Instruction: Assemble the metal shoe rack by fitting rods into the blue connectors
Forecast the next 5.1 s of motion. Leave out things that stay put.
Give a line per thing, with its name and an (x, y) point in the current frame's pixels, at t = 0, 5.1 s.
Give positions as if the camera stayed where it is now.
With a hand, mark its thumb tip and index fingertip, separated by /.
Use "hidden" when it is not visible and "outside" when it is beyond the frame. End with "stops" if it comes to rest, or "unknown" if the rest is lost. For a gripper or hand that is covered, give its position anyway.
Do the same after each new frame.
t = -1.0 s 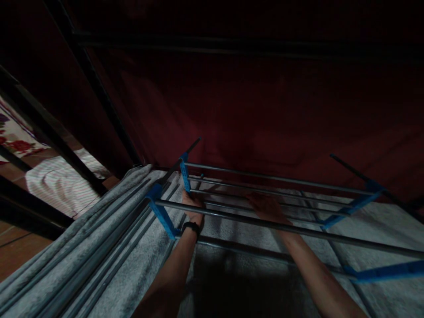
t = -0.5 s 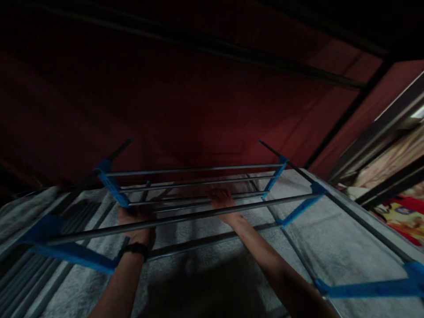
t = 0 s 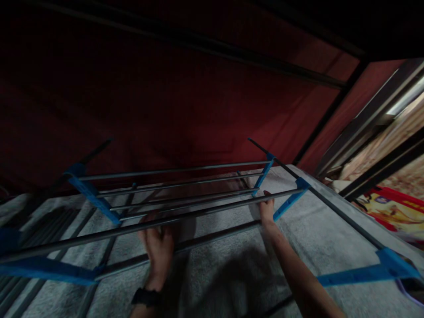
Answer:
metal shoe rack frame with blue connectors: (195, 212) (205, 216)
left hand: (164, 224)/(158, 210) (252, 186)/(250, 187)
right hand: (261, 200)/(262, 192) (252, 173)/(253, 178)

